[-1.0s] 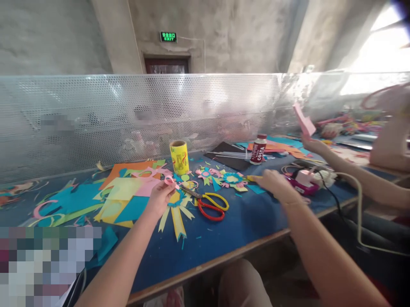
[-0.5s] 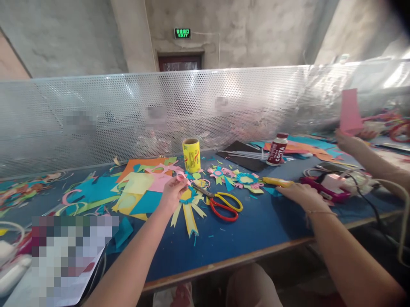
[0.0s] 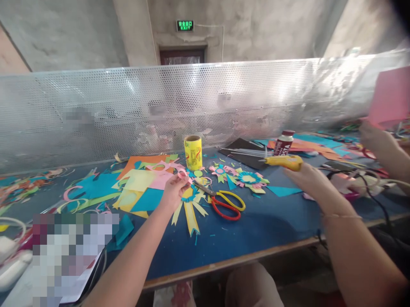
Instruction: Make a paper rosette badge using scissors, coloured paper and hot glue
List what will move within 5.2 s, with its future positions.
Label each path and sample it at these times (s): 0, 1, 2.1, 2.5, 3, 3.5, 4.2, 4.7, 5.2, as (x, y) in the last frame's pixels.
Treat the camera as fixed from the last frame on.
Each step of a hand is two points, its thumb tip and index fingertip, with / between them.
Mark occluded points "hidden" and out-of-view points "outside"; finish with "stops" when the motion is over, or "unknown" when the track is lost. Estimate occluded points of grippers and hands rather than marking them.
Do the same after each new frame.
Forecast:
yellow hot glue gun: hidden (220, 172) (218, 173) (218, 173) (220, 172) (223, 172) (223, 173) (229, 170) (267, 179)

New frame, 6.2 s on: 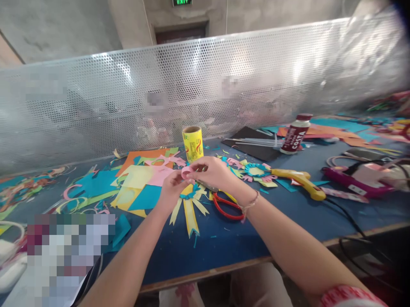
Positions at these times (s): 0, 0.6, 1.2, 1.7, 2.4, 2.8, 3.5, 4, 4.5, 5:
left hand: (193, 180)/(190, 175) (193, 179)/(187, 170) (193, 178)/(185, 170) (192, 177)/(184, 170) (184, 172)/(180, 170) (183, 170)/(180, 169) (184, 171)/(181, 171) (187, 181)/(188, 173) (190, 176)/(187, 177) (188, 172)/(186, 175)
right hand: (186, 174)/(189, 174) (185, 172)/(189, 174) (185, 174)/(187, 174) (185, 173)/(187, 175) (189, 176)/(188, 164) (195, 177)/(187, 174) (193, 179)/(186, 177) (197, 181)/(191, 175) (193, 179)/(191, 172) (189, 175)/(192, 169)

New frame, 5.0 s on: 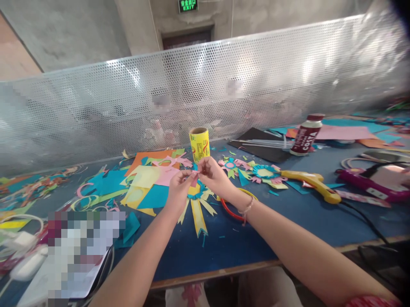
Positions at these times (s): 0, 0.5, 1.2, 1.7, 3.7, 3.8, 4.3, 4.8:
yellow hot glue gun: (312, 179) (312, 179) (312, 179) (312, 179) (311, 162) (299, 149) (225, 168) (221, 170)
small pink paper loop: (195, 177) (194, 180) (196, 181) (187, 175) (191, 180) (193, 182) (193, 181) (193, 185)
left hand: (197, 172)/(194, 175) (198, 174)/(194, 178) (197, 177)/(195, 176) (186, 171)/(185, 172) (197, 178)/(193, 180) (200, 179)/(195, 181) (195, 181)/(192, 183) (194, 186)/(192, 189)
right hand: (197, 175)/(201, 169) (198, 175)/(200, 167) (196, 175)/(199, 168) (210, 159)/(207, 163) (302, 167)/(309, 168) (293, 161)/(299, 160) (227, 179)/(233, 173) (224, 181)/(230, 174)

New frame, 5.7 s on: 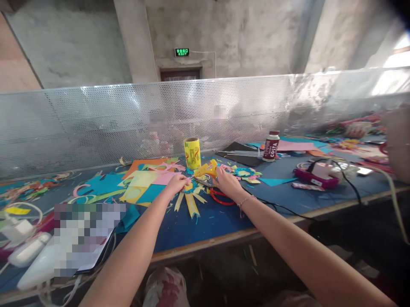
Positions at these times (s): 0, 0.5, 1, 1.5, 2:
yellow hot glue gun: (209, 168) (217, 163) (243, 168) (276, 174) (276, 174)
small pink paper loop: (188, 180) (183, 176) (179, 173) (180, 167) (182, 172)
left hand: (190, 179)/(189, 183) (186, 176)/(185, 178) (179, 171)/(181, 171) (184, 170)/(184, 169) (188, 174)/(185, 168)
right hand: (214, 178)/(216, 173) (216, 174)/(224, 167) unknown

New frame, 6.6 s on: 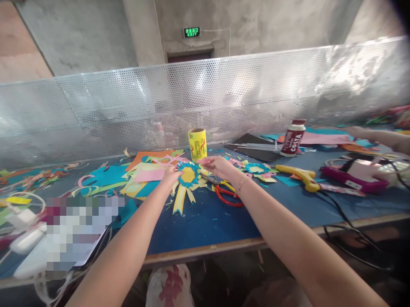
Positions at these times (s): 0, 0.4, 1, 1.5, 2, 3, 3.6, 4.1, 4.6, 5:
blue and yellow paper rosette with ribbon tails: (188, 175) (187, 173) (191, 177) (194, 180) (195, 179) (196, 179) (196, 178) stops
left hand: (184, 173)/(184, 168) (187, 169)/(185, 165) (191, 170)/(190, 163) (195, 172)/(193, 163) (195, 172)/(195, 163) (196, 173)/(194, 163) (196, 170)/(192, 163) (194, 168)/(189, 163) stops
right hand: (205, 166)/(202, 161) (206, 158)/(206, 156) (207, 157)/(207, 154) (204, 160)/(203, 158) (200, 161)/(199, 160) (198, 158)/(197, 162) (199, 156)/(198, 159) (203, 150)/(198, 153) (200, 154)/(197, 154) (202, 152)/(199, 154)

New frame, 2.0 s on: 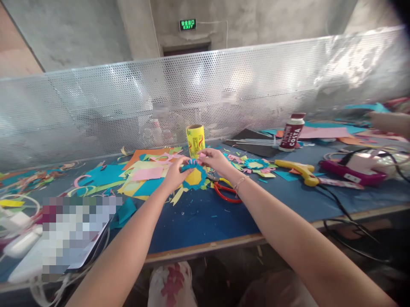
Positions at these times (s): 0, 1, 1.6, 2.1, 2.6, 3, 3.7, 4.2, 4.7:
small pink paper loop: (201, 159) (198, 159) (199, 156) (199, 154) (198, 155) (197, 154) (193, 150) stops
left hand: (194, 169)/(193, 160) (195, 170)/(192, 160) (195, 167)/(190, 160) (192, 165)/(187, 160) (193, 165)/(188, 160) (192, 164)/(187, 160) (189, 161)/(185, 159) stops
right hand: (198, 158)/(198, 156) (196, 155)/(196, 158) (198, 152)/(197, 156) (202, 146)/(197, 150) (198, 151)/(196, 151) (201, 148)/(197, 151) (194, 161)/(193, 154) stops

